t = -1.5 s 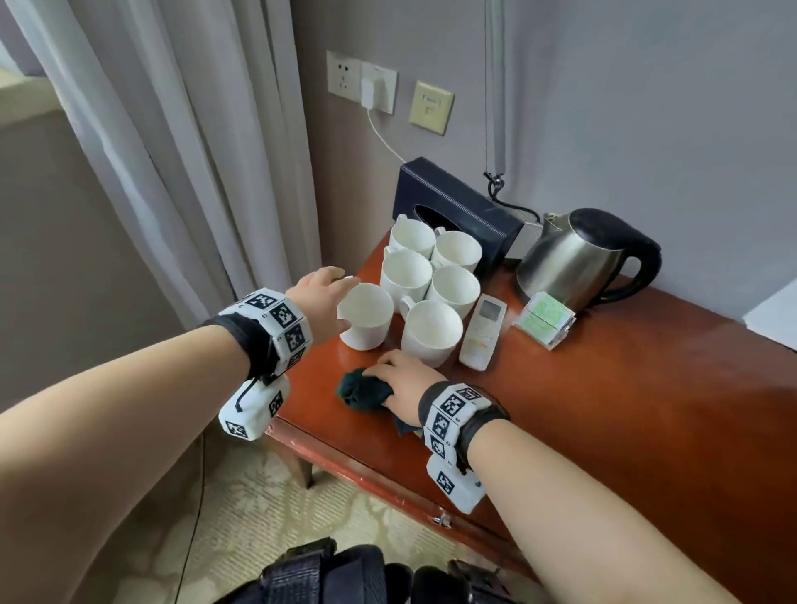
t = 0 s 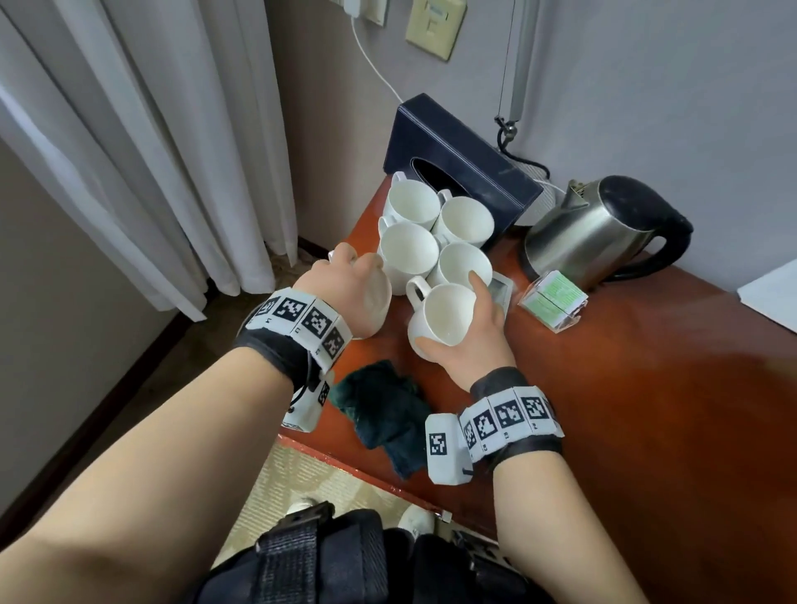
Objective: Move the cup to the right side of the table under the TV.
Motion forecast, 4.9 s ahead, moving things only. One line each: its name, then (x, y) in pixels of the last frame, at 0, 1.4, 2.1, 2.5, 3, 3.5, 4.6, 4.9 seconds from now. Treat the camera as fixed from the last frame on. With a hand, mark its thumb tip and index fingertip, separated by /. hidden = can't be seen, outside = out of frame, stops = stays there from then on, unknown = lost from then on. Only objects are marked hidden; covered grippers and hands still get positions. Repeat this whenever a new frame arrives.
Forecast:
white cup: (369, 303) outside outside outside outside outside outside outside
white cup: (442, 319) outside outside outside outside outside outside outside
left hand: (374, 302)/(377, 261) outside outside outside outside outside outside outside
right hand: (418, 333)/(473, 270) outside outside outside outside outside outside outside

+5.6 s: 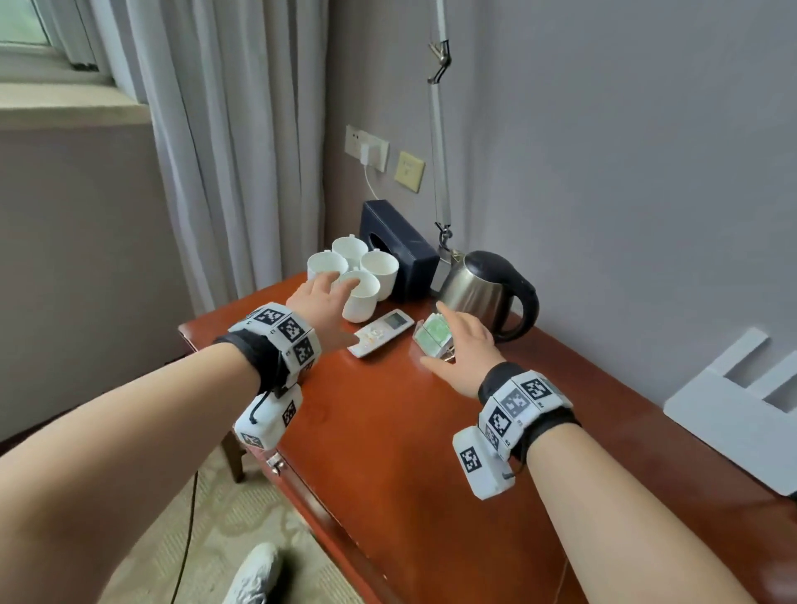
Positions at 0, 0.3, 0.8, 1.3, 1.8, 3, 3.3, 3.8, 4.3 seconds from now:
white cup: (326, 268) (326, 268) (333, 272) (329, 280) (322, 268) (626, 471) (661, 512) outside outside
white cup: (360, 295) (360, 295) (354, 291) (353, 297) (371, 285) (722, 552) (777, 603) outside outside
left hand: (360, 336)/(354, 274) (312, 296)/(316, 252) (332, 280)/(343, 252) (317, 284)/(336, 263) (312, 266)/(333, 240) (613, 483)/(666, 431) (651, 527)/(704, 481) outside outside
right hand: (421, 356)/(438, 301) (365, 311)/(387, 274) (330, 289)/(366, 261) (329, 290)/(366, 267) (350, 279)/(377, 257) (711, 555)/(783, 507) (769, 602)/outside outside outside

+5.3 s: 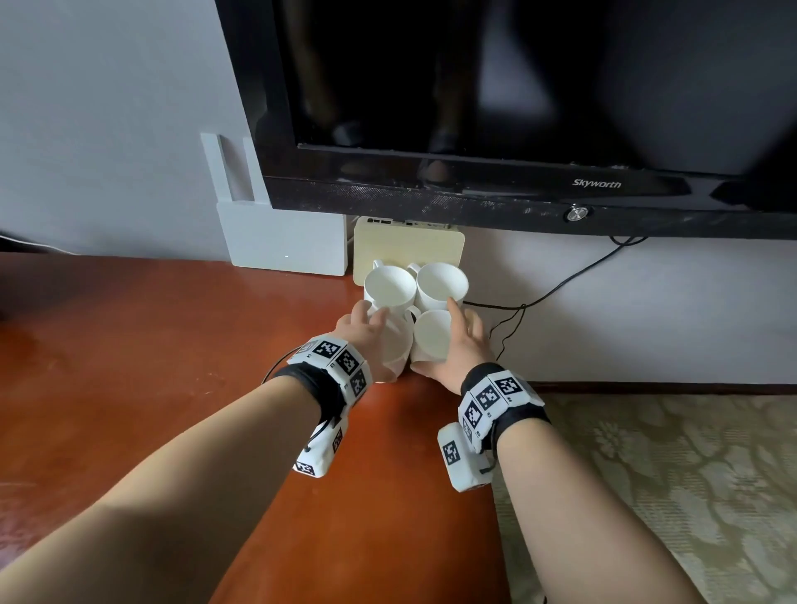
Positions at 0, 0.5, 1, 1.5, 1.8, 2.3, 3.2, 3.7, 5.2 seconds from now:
white cup: outside outside outside outside outside outside outside outside (268, 387)
white cup: outside outside outside outside outside outside outside outside (336, 399)
left hand: (394, 377)/(385, 308) (283, 393)/(283, 309) outside outside outside outside outside outside (209, 426)/(232, 352)
right hand: (408, 362)/(452, 296) (318, 384)/(358, 313) outside outside outside outside outside outside (279, 442)/(309, 354)

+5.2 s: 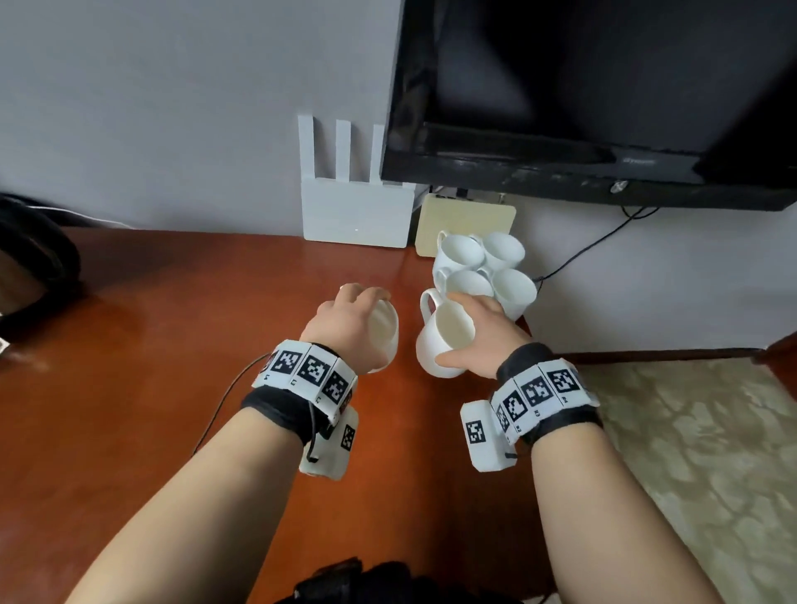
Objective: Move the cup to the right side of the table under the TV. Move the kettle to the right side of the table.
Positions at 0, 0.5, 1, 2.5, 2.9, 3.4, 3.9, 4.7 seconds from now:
white cup: (380, 334) (487, 348) (497, 349) (475, 351) stops
white cup: (445, 338) (528, 347) (528, 342) (531, 350) stops
steel electric kettle: (27, 268) (27, 268) (27, 268) (27, 268) (27, 268) (27, 268) outside (154, 241)
left hand: (384, 346)/(390, 290) (503, 361)/(490, 313) (516, 370)/(501, 318) (284, 365)/(256, 279) outside outside outside (71, 232)/(65, 140)
right hand: (439, 356)/(447, 290) (531, 369)/(532, 310) (525, 363)/(527, 311) (298, 337)/(308, 246) (15, 344)/(35, 247) (2, 266)/(19, 199) outside (159, 207)/(169, 184)

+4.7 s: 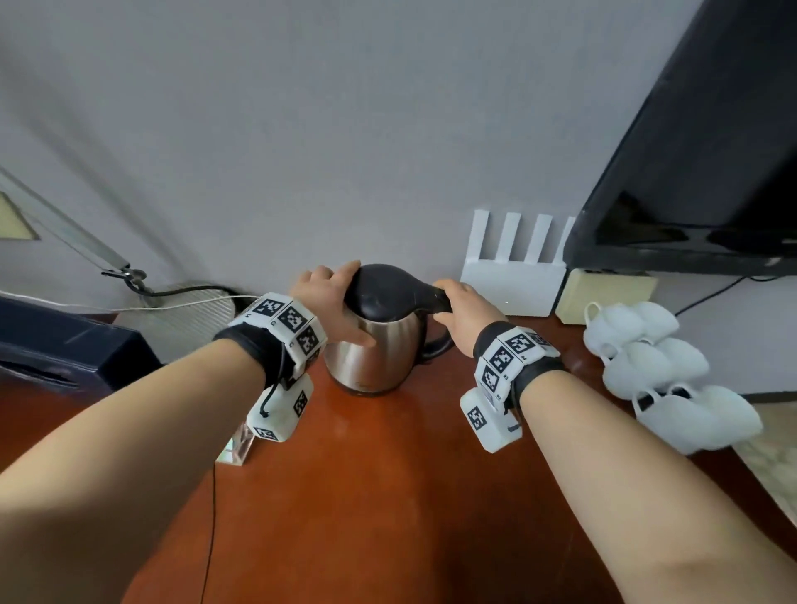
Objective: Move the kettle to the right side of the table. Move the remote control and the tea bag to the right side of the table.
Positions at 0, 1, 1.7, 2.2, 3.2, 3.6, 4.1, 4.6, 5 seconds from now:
steel electric kettle: (377, 329) (532, 322) stops
white remote control: hidden hidden hidden hidden (134, 475) (139, 477) (207, 469) (480, 505) (582, 470)
clear holder with green tea bags: (235, 446) hidden hidden hidden (198, 442) (212, 448) (326, 471) (677, 544) (765, 538)
left hand: (377, 338)/(356, 258) (558, 325)/(519, 279) (573, 326)/(551, 259) (475, 349)/(458, 256) (155, 522)/(143, 457) (136, 532)/(142, 462) (211, 524)/(212, 446) (492, 551)/(473, 482) (586, 521)/(572, 449)
right hand: (437, 312)/(433, 289) (599, 307)/(585, 289) (613, 316)/(609, 279) (471, 341)/(471, 281) (210, 473)/(229, 401) (229, 467)/(247, 419) (339, 484)/(351, 427) (656, 546)/(639, 489) (745, 547)/(723, 488)

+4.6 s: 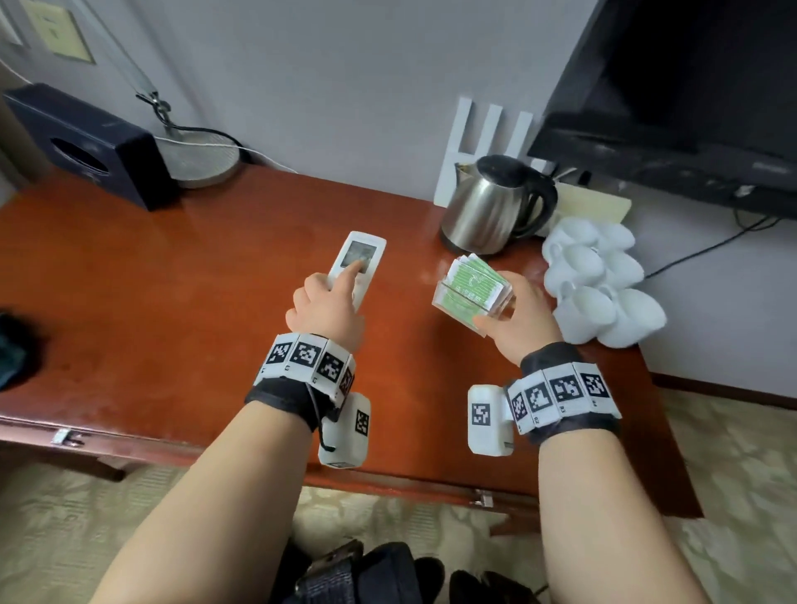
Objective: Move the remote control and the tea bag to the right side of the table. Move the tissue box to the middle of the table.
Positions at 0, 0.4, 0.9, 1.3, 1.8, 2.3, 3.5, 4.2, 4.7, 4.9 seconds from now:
white remote control: (354, 270) (442, 267) (530, 297) (586, 361) (595, 373) (602, 381) hidden hidden hidden hidden
clear holder with green tea bags: (472, 294) (555, 313) (649, 345) (696, 384) (692, 377) (682, 372) (711, 379) hidden hidden hidden
dark blue tissue box: (91, 146) (91, 146) (91, 146) (91, 146) (91, 146) (91, 146) (91, 146) (91, 146) (91, 146) (113, 156)
left hand: (357, 307)/(355, 259) (437, 307)/(444, 257) (529, 336)/(529, 286) (589, 398)/(581, 351) (605, 411)/(591, 365) (615, 420)/(594, 375) (375, 285)/(347, 214) (106, 196)/(60, 129) (6, 141)/outside (8, 132)/outside
right hand: (472, 315)/(478, 282) (547, 336)/(552, 301) (632, 361)/(630, 333) (670, 397)/(659, 360) (665, 390)/(655, 358) (662, 388)/(650, 356) (417, 270)/(422, 198) (230, 192)/(244, 129) (113, 171)/(158, 131) (109, 167)/(156, 127)

